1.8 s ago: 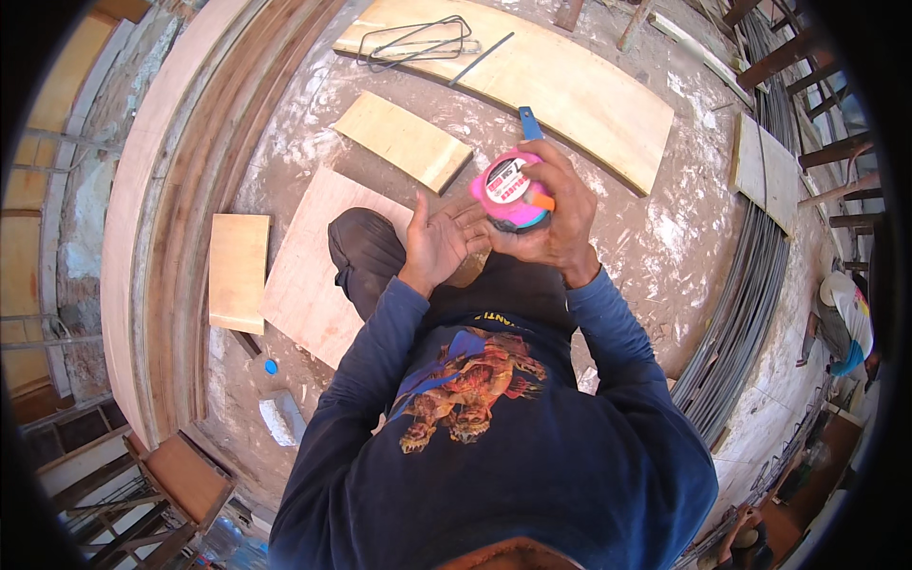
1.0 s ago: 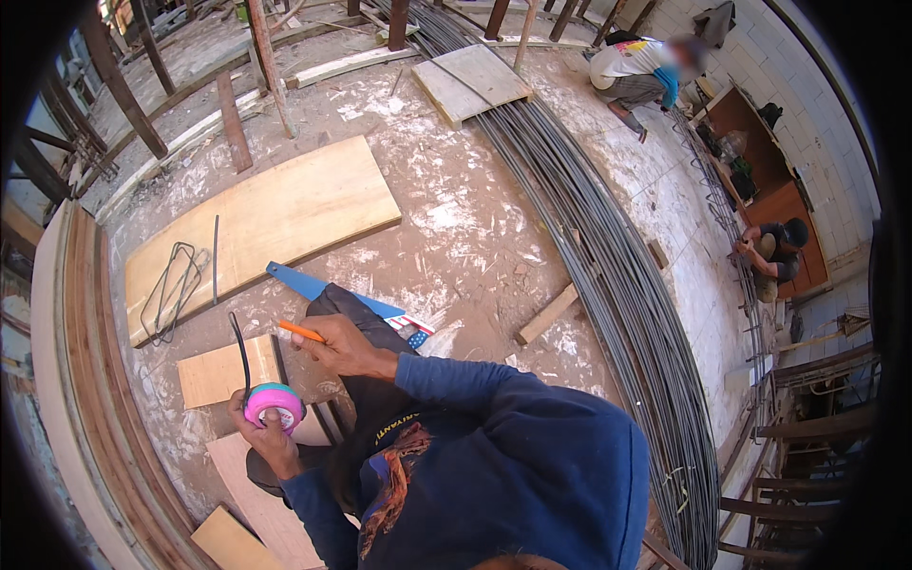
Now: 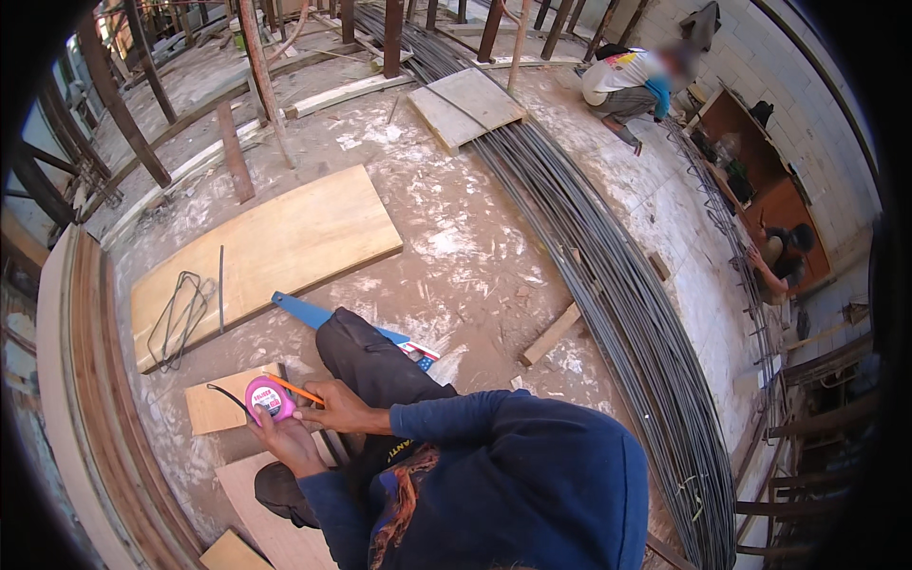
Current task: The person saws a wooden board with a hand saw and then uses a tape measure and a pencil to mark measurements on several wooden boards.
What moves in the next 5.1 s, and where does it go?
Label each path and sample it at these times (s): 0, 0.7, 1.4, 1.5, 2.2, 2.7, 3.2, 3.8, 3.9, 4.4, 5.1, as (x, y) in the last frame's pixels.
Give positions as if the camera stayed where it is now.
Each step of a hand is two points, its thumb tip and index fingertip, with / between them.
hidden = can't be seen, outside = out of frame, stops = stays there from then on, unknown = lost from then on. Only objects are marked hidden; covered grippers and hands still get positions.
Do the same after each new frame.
pink and teal tape measure: (269, 400) (272, 366) (274, 361) (271, 365) (282, 371) (290, 373) (289, 393) (200, 412) (198, 404) (222, 404) (254, 386)
orange carpenter pencil: (294, 389) (337, 359) (347, 357) (343, 354) (252, 327) (279, 333) (260, 333) (262, 345) (260, 354) (218, 339) (264, 337)
left hand: (254, 407)/(252, 395) (259, 373)/(250, 362) (249, 378)/(257, 352) (246, 381)/(256, 352) (237, 360)/(268, 353) (252, 370)/(288, 372) (261, 392)/(281, 377) (189, 426)/(192, 398) (191, 421)/(195, 396) (209, 417)/(220, 393) (211, 451)/(220, 387)
right hand: (296, 411)/(307, 402) (328, 374)/(316, 369) (329, 373)/(317, 378) (325, 370)/(316, 377) (259, 348)/(265, 346) (278, 348)/(284, 367) (264, 351)/(277, 359) (278, 348)/(282, 353) (277, 358)/(279, 355) (234, 384)/(222, 354) (253, 412)/(236, 360)

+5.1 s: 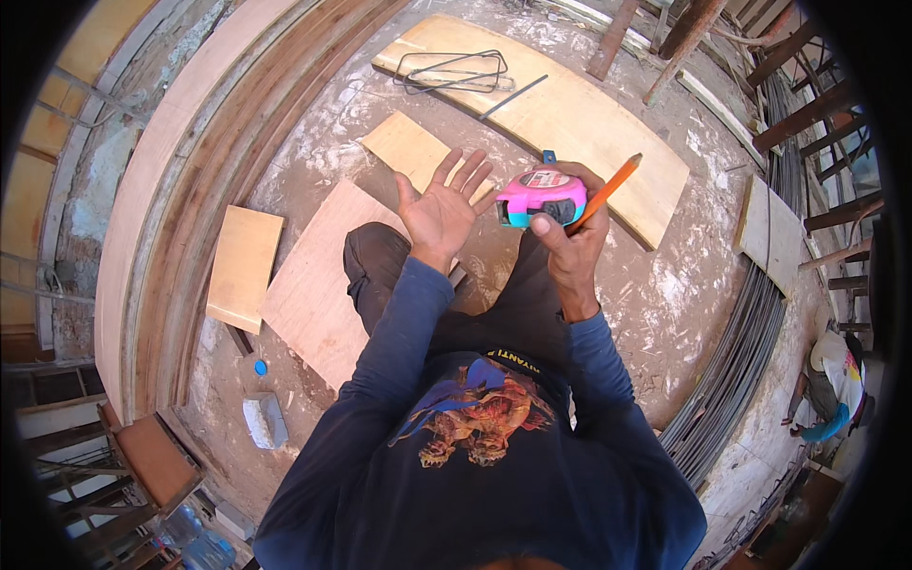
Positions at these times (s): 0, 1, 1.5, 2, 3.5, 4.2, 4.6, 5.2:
pink and teal tape measure: (542, 199) (497, 235) (482, 240) (486, 242) (453, 219) (428, 197) (430, 200) (434, 204)
orange carpenter pencil: (606, 192) (522, 200) (513, 200) (510, 199) (494, 196) (488, 198) (485, 213) (485, 222)
left hand: (393, 172)/(466, 150) (522, 254)/(510, 213) (509, 263)/(492, 219) (512, 272)/(489, 215) (439, 210)/(469, 209) (397, 193)/(435, 182) (398, 193)/(427, 183) (408, 196)/(420, 186)
right hand: (519, 212)/(549, 165) (522, 215)/(500, 213) (490, 228)/(483, 222) (500, 233)/(486, 221) (489, 215)/(486, 215) (505, 222)/(500, 210) (527, 237)/(514, 212) (534, 238)/(525, 224)

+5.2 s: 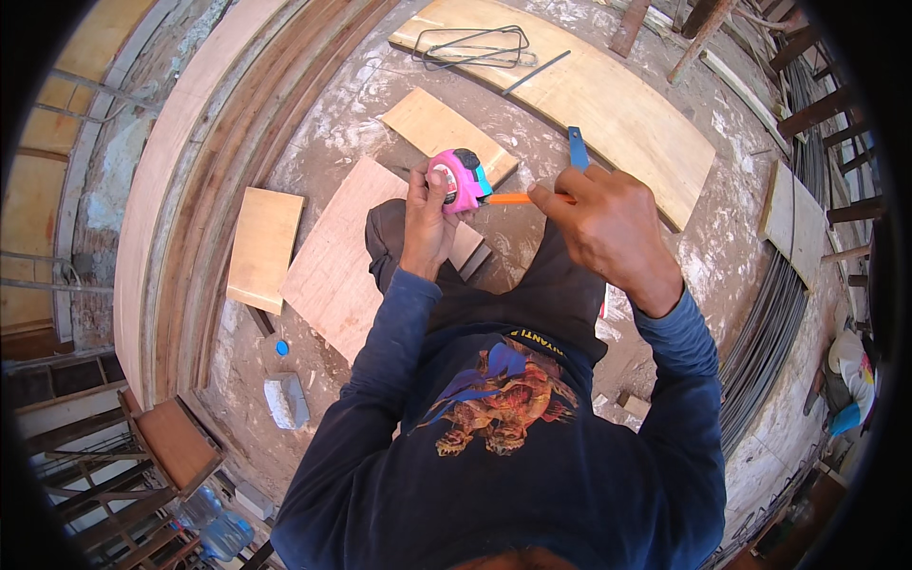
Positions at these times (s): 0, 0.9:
orange carpenter pencil: (513, 198) (569, 148)
right hand: (565, 215)/(555, 200) (573, 180)/(572, 168)

